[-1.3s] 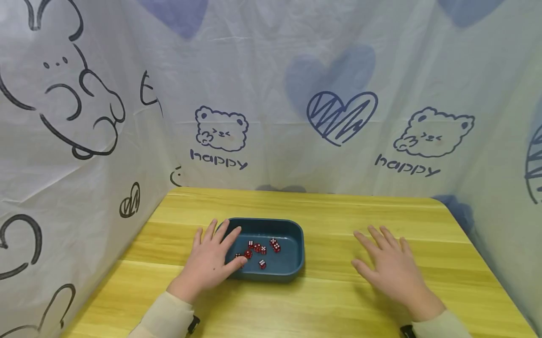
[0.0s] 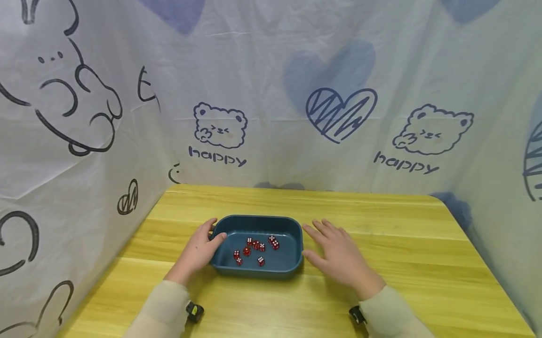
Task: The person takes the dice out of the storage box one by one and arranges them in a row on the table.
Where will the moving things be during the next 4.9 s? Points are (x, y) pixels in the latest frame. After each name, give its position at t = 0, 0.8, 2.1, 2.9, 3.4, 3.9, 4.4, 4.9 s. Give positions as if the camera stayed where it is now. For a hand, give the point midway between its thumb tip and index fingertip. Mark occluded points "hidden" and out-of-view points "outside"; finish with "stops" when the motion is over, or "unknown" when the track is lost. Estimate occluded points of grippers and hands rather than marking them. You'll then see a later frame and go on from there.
red die with white dots: (275, 245) (275, 245) (275, 245) (273, 250) (270, 246) (270, 236) (279, 231) (298, 225)
right hand: (300, 235) (285, 235) (276, 240) (270, 247) (268, 243) (268, 234) (277, 228) (295, 223)

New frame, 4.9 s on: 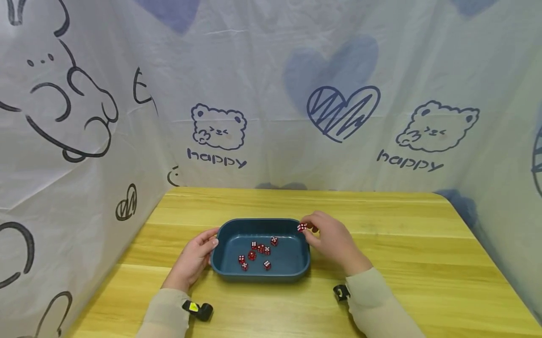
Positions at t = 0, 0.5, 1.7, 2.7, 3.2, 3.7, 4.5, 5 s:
red die with white dots: (302, 227) (322, 227) (337, 241) (338, 245) stops
right hand: (298, 225) (317, 224) (332, 239) (332, 242) (332, 242) (330, 237) (323, 232) (314, 231)

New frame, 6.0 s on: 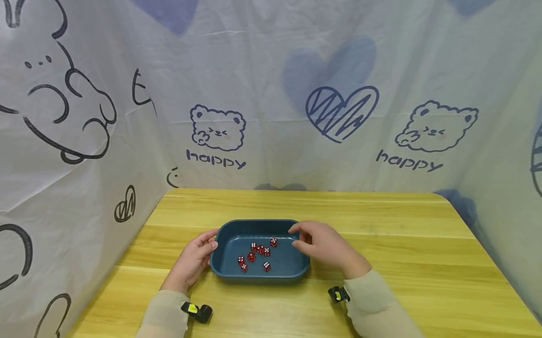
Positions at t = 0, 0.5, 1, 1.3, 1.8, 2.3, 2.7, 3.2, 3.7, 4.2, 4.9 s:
red die with white dots: (274, 242) (274, 242) (274, 242) (274, 243) (274, 248) (271, 254) (270, 249) (268, 243) (270, 238) (284, 231) (309, 228)
right hand: (288, 236) (278, 231) (270, 236) (271, 239) (272, 245) (269, 249) (267, 246) (266, 240) (268, 236) (281, 230) (304, 227)

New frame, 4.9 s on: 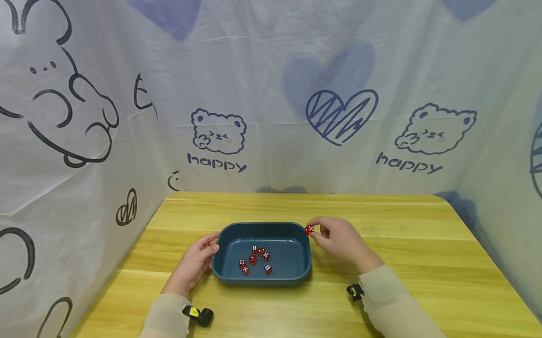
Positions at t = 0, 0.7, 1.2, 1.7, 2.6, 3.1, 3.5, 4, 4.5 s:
red die with white dots: (309, 230) (342, 236) (346, 242) (346, 247) stops
right hand: (304, 228) (335, 234) (341, 239) (340, 244) (339, 245) (338, 243) (338, 239) (329, 237) (316, 241)

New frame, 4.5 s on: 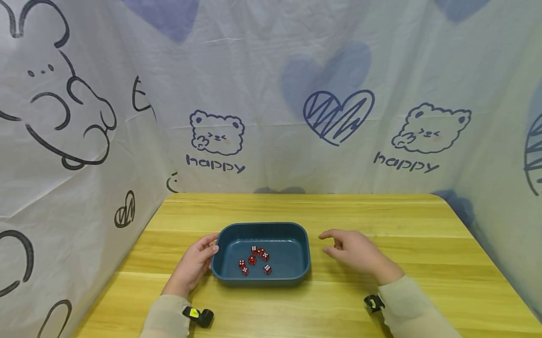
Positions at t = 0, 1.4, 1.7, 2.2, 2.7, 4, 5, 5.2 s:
red die with white dots: (268, 269) (268, 269) (268, 269) (268, 269) (268, 269) (267, 269) (265, 263) (264, 257)
right hand: (315, 240) (277, 246) (273, 249) (267, 256) (265, 260) (266, 265) (264, 259) (262, 253)

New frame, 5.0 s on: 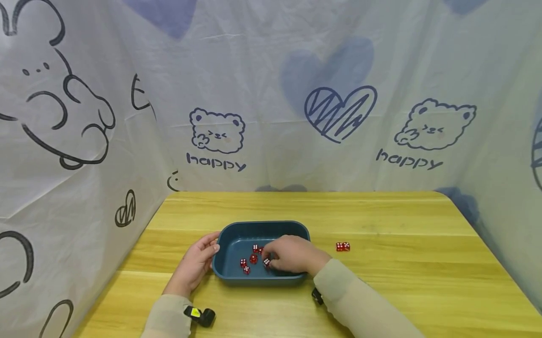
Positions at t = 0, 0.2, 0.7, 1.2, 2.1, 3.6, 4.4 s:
red die with white dots: (267, 262) (266, 256) (267, 245) (277, 243) (318, 240) (354, 239) (355, 244)
right hand: (265, 258) (263, 252) (264, 240) (273, 240) (312, 236) (348, 237) (349, 241)

